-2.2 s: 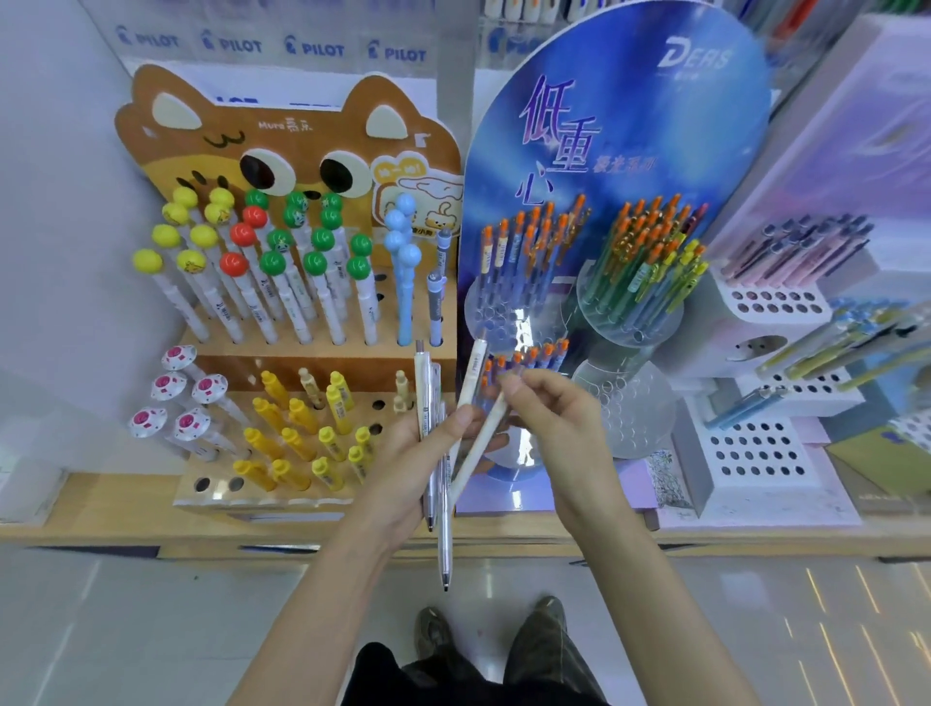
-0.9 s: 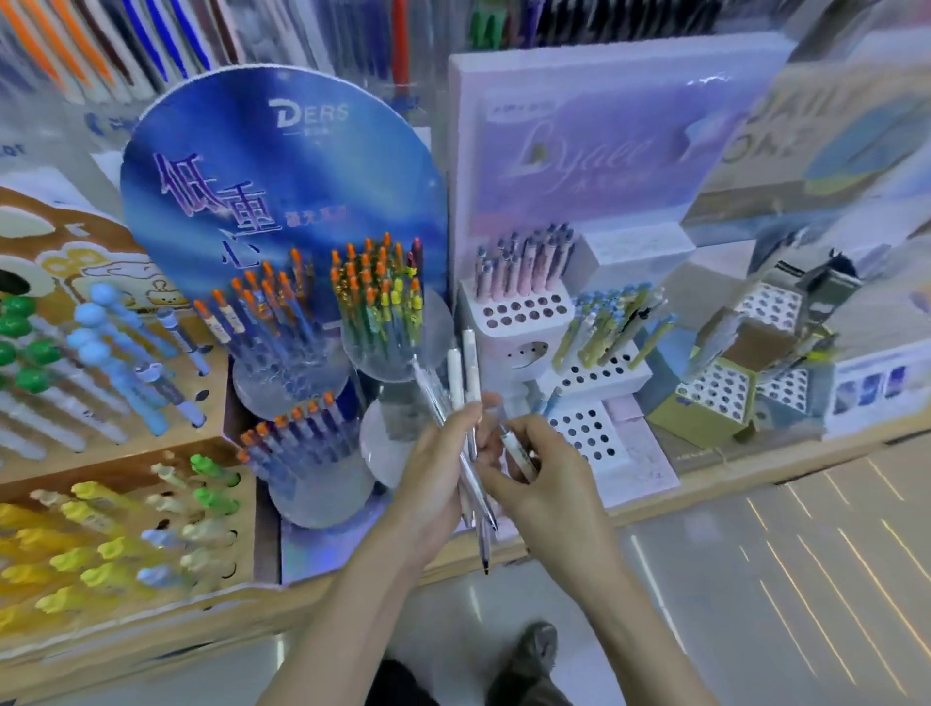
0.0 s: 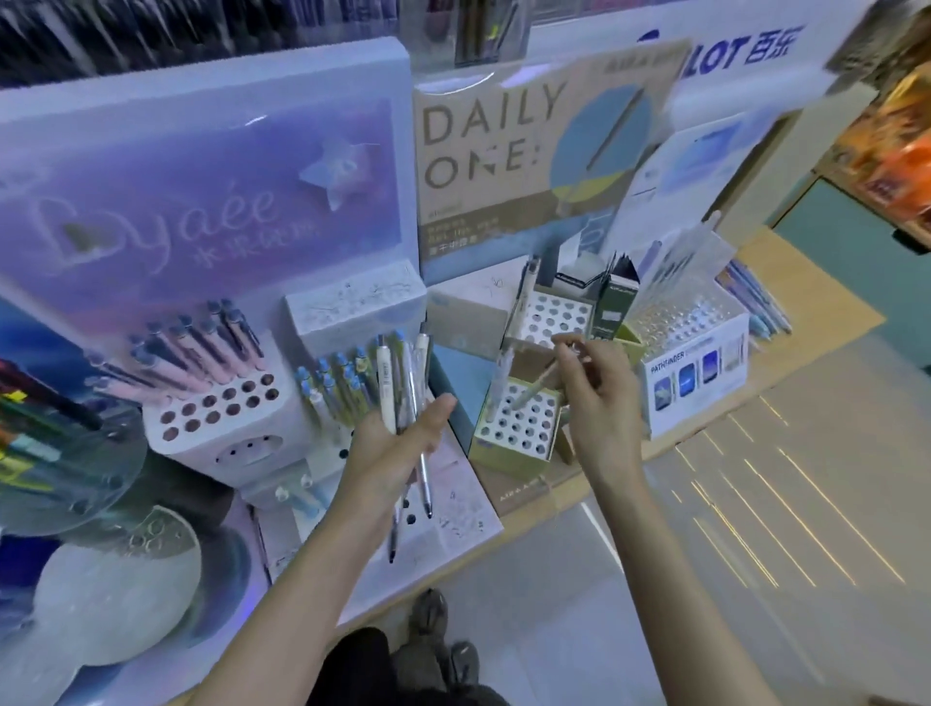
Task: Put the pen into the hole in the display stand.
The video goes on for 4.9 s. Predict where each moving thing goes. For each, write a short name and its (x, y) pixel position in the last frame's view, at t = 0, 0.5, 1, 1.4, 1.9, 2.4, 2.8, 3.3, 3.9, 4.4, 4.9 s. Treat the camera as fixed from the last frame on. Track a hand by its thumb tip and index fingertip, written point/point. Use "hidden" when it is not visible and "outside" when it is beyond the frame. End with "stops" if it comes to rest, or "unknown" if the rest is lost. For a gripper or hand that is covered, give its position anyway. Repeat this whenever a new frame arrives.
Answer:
white gel pen: (541, 381) (559, 273) (551, 271) (540, 282) (539, 276) (542, 284) (554, 278) stops
white gel pen: (420, 367) (452, 308) (466, 314) (481, 315) (508, 248) (510, 231) (535, 226) (608, 152) (567, 254) (561, 259) (542, 277)
translucent pale blue pen: (416, 422) (457, 366) (485, 351) (516, 345) (539, 283) (533, 258) (557, 260) (554, 316) (507, 297) (503, 291) (498, 298)
white gel pen: (387, 393) (422, 335) (455, 348) (467, 343) (487, 282) (481, 262) (508, 260) (515, 292) (467, 297) (464, 292) (457, 301)
translucent pale blue pen: (397, 502) (441, 439) (503, 436) (523, 425) (537, 378) (534, 371) (550, 373) (525, 405) (509, 398) stops
left hand: (450, 398)/(434, 419) (483, 335)/(468, 358) (511, 329)/(501, 364) (535, 337)/(527, 357) (545, 253)/(548, 302) (538, 237)/(540, 272) (569, 234)/(561, 268) (550, 292)/(567, 315) (501, 273)/(516, 294) (501, 267)/(502, 279) (494, 277)/(499, 294)
right hand: (561, 344)/(547, 338) (581, 245)/(568, 237) (550, 232)/(538, 236) (522, 254)/(529, 252) (523, 254)/(548, 261) (531, 270)/(538, 276) (571, 236)/(558, 215) (636, 78)/(627, 87) (567, 209)/(556, 221) (566, 226)/(546, 222) (544, 247)/(524, 239)

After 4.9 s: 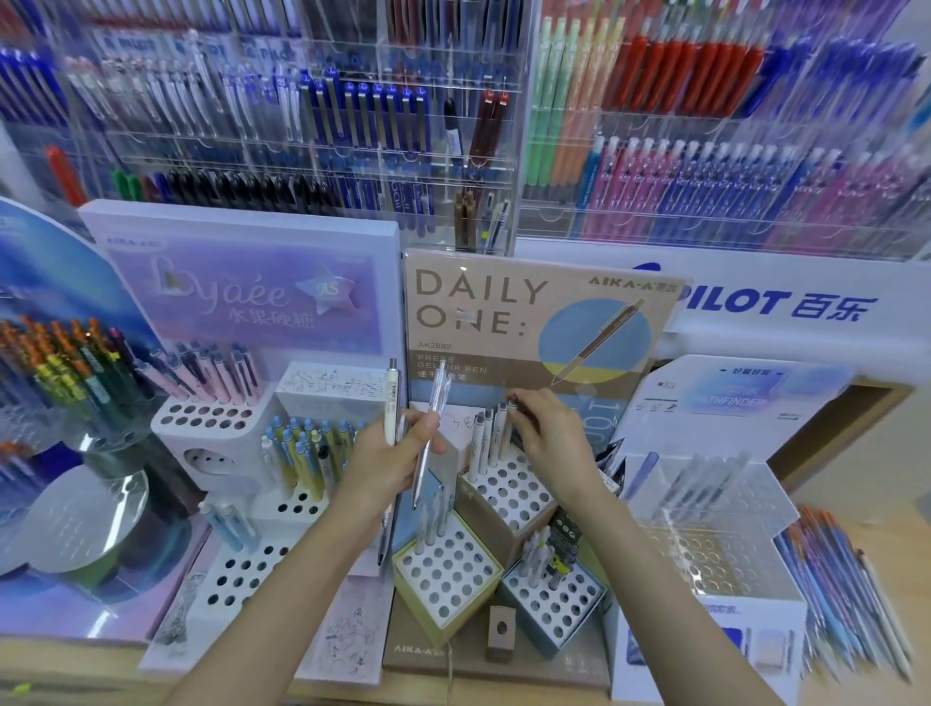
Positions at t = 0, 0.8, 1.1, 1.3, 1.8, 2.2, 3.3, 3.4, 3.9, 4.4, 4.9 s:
translucent pale blue pen: (431, 429) (441, 432) (436, 437) (433, 450) (445, 499) (427, 526) (406, 531) (424, 523) stops
white gel pen: (391, 415) (401, 418) (391, 421) (387, 431) (331, 493) (312, 499) (306, 509) (312, 507) (352, 499) (539, 429) (511, 444)
translucent pale blue pen: (387, 517) (391, 523) (381, 530) (363, 548) (343, 546) (337, 538) (340, 551) (344, 550) (358, 549) (379, 504) (393, 522)
left hand: (433, 410)/(435, 427) (446, 413)/(446, 425) (441, 421)/(442, 440) (437, 436)/(439, 451) (351, 467)/(375, 484) (332, 471)/(353, 479) (331, 472)/(355, 497) (339, 471)/(363, 498) (378, 464)/(406, 469) (380, 474)/(391, 486) (392, 489)/(399, 503)
right hand: (516, 407)/(508, 394) (512, 424)/(509, 415) (509, 416)/(499, 404) (438, 405)/(453, 438) (447, 473)/(440, 466) (429, 515)/(425, 506) (407, 535)/(417, 552) (401, 527)/(400, 541) (344, 450)/(348, 453) (559, 391)/(557, 387) (525, 414)/(529, 406)

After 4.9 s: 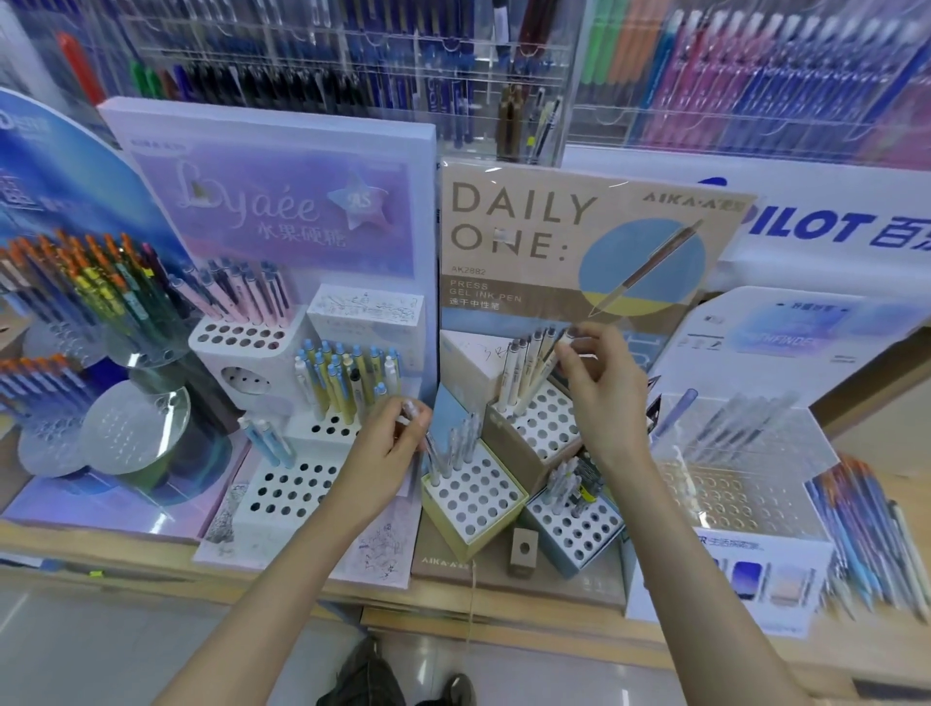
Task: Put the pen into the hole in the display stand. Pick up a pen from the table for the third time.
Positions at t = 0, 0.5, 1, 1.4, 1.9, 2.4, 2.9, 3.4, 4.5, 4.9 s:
white gel pen: (545, 373) (522, 387) (519, 387) (519, 388) (521, 387) (520, 389) (519, 386) (519, 383) (519, 383) hidden
translucent pale blue pen: (426, 441) (423, 454) (429, 453) (428, 450) (427, 451) (443, 463) (442, 458) (442, 458) hidden hidden
left hand: (423, 413)/(430, 426) (428, 437)/(434, 444) (436, 437)/(438, 453) (453, 470)/(440, 466) (449, 459)/(427, 442) (439, 443)/(448, 425) (431, 455)/(446, 425) (449, 455)/(437, 414) (750, 544)/(763, 524) (902, 536)/(851, 483)
right hand: (562, 343)/(567, 334) (524, 372)/(527, 359) (523, 371)/(526, 355) (519, 374)/(524, 357) (519, 376)/(528, 367) (518, 381)/(525, 373) (518, 384)/(522, 374) (518, 396)/(536, 366) (896, 581)/(892, 569) outside

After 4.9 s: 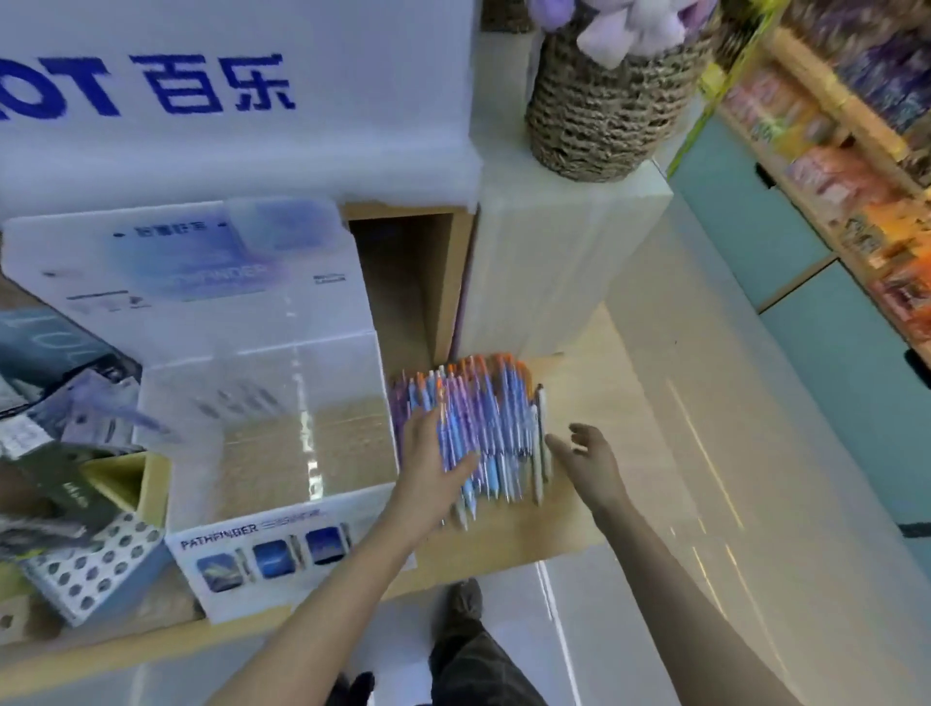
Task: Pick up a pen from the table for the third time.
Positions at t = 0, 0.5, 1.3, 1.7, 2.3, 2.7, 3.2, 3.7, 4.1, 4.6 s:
bunch of purple and light blue pens: (426, 429) (426, 429) (442, 423) (444, 421) (445, 425) (448, 431) (455, 430) (451, 431) (450, 434) (359, 485)
bunch of blue pens with orange tops: (516, 422) (516, 422) (531, 407) (540, 414) (569, 422) (561, 429) (558, 420) (558, 406) (556, 404) (459, 441)
cream white pen: (537, 466) (537, 466) (531, 458) (548, 471) (567, 484) (556, 493) (562, 489) hidden hidden hidden
left hand: (474, 448)/(443, 400) (468, 407)/(414, 408) (470, 400)/(415, 407) (465, 396)/(412, 395) (469, 411)/(420, 406) (463, 416)/(430, 416) (467, 406)/(447, 410) (464, 402)/(456, 402) (479, 399)/(463, 392) (399, 429)/(384, 436)
right hand: (545, 437)/(568, 428) (487, 401)/(527, 395) (513, 398)/(525, 399) (523, 409)/(525, 399) (545, 413)/(550, 404) (541, 429)/(538, 418) (542, 411)/(553, 419) (545, 397)/(550, 406) (537, 383)/(532, 388) (425, 415)/(422, 437)

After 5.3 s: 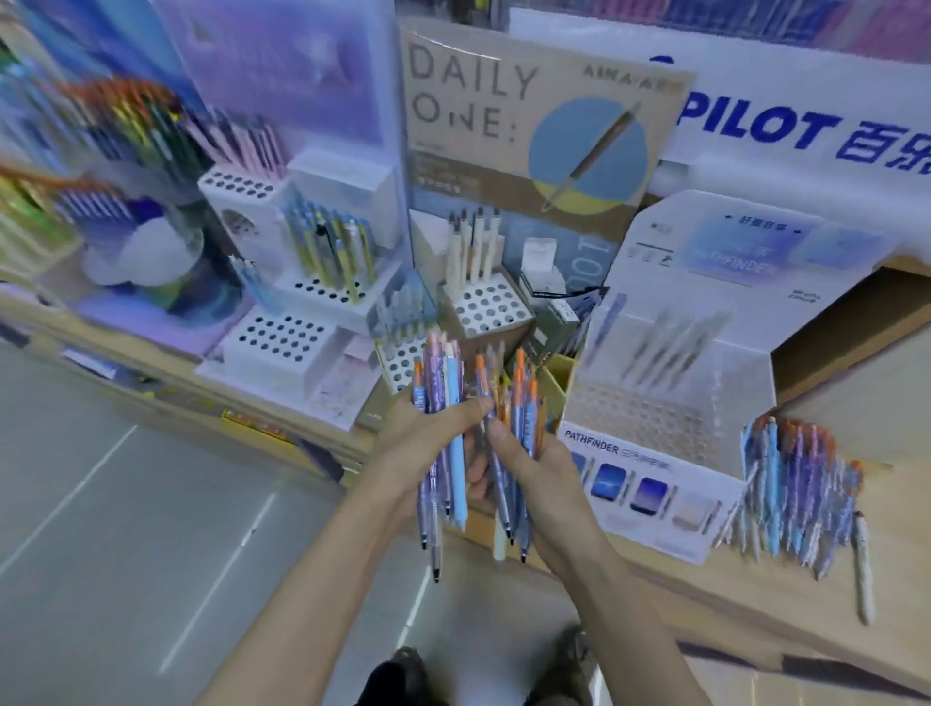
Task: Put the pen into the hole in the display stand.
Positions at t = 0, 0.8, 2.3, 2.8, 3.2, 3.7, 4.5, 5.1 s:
bunch of purple and light blue pens: (439, 440) (116, 333) outside outside outside outside outside outside
bunch of blue pens with orange tops: (515, 448) (201, 278) (79, 207) (49, 194) (7, 172) (64, 176) (95, 208) (106, 215)
cream white pen: (502, 517) (194, 329) hidden (32, 224) outside (57, 184) hidden hidden
left hand: (490, 403)/(476, 416) (162, 292)/(156, 294) outside outside (15, 148)/(10, 139) (35, 151)/(22, 138) (18, 165)/(21, 163) (12, 164)/(29, 168)
right hand: (485, 424)/(469, 433) (156, 270)/(162, 279) (65, 208)/(81, 214) (43, 171)/(43, 173) outside/(1, 159) (32, 176)/(53, 186) (84, 217)/(70, 214) (90, 221)/(93, 230)

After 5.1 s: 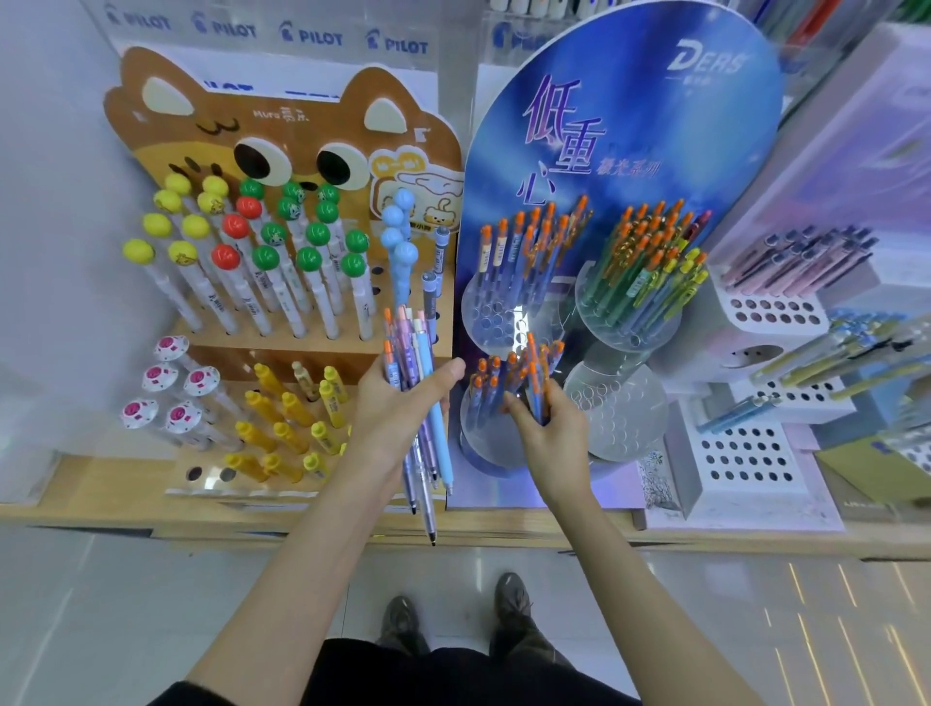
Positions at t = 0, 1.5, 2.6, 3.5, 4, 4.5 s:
bunch of purple and light blue pens: (417, 410) (416, 356) (411, 409) (425, 421) (433, 423) (484, 426)
bunch of blue pens with orange tops: (535, 383) (620, 378) (572, 388) (616, 407) (623, 395) (657, 384)
cream white pen: hidden (608, 386) hidden (594, 451) (561, 410) (566, 419)
left hand: (456, 363)/(437, 355) (453, 306)/(432, 302) (446, 351)/(427, 350) (462, 364)/(441, 370) (473, 364)/(449, 364) (540, 394)/(519, 376)
right hand: (510, 397)/(516, 406) (570, 392)/(580, 377) (542, 385)/(532, 400) (611, 369)/(594, 388) (602, 360)/(583, 373) (620, 350)/(598, 376)

